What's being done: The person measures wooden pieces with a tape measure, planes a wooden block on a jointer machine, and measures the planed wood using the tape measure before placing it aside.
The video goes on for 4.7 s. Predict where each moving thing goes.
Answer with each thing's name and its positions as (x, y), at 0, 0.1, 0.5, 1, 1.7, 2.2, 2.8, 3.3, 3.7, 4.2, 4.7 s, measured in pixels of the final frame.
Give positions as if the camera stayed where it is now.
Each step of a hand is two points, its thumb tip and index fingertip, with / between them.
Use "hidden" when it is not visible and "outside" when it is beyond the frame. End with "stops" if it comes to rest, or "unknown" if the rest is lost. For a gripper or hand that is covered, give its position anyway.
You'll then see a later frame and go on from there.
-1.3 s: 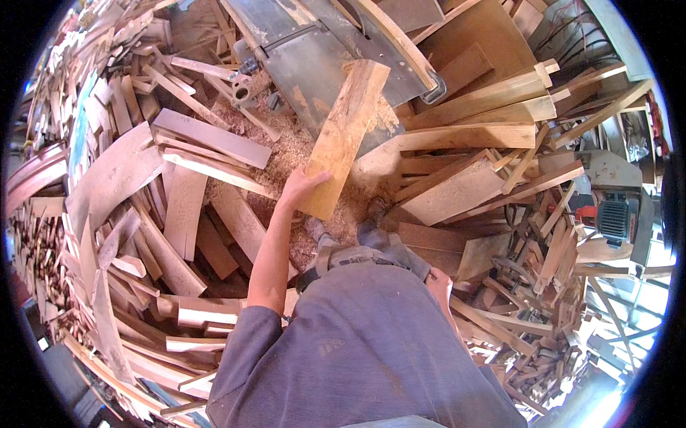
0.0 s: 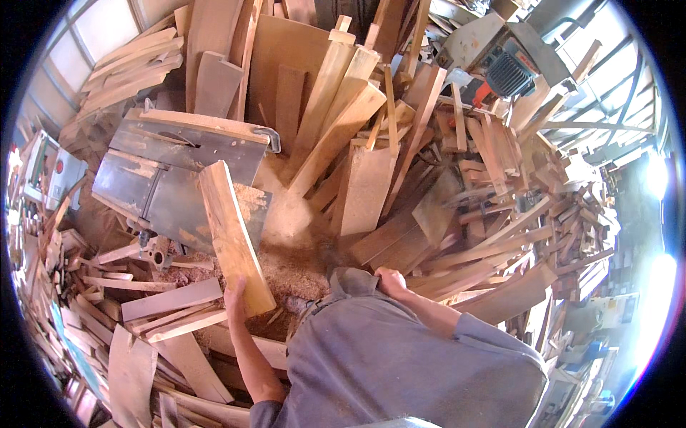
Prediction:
thick yellowish wooden block: (234, 235) (233, 237) (233, 236) (235, 235) (233, 234) (266, 226) (352, 163) (322, 155) (291, 109) stops
left hand: (241, 276)/(241, 271) (241, 278)/(241, 272) (242, 277)/(242, 273) (245, 277)/(244, 272) (244, 278)/(242, 271) (281, 265)/(279, 258) (357, 192)/(353, 196) (283, 343)/(284, 349) (331, 335)/(334, 340) (331, 322)/(336, 325) (344, 347)/(349, 347)
right hand: (375, 277)/(376, 275) (376, 277)/(377, 275) (387, 264)/(384, 261) (367, 269)/(365, 264) (354, 277)/(354, 272) (321, 300)/(313, 278) (387, 167)/(399, 155) (323, 129)/(334, 115) (297, 60)/(304, 54) (325, 175)/(323, 171) (308, 246)/(306, 242)

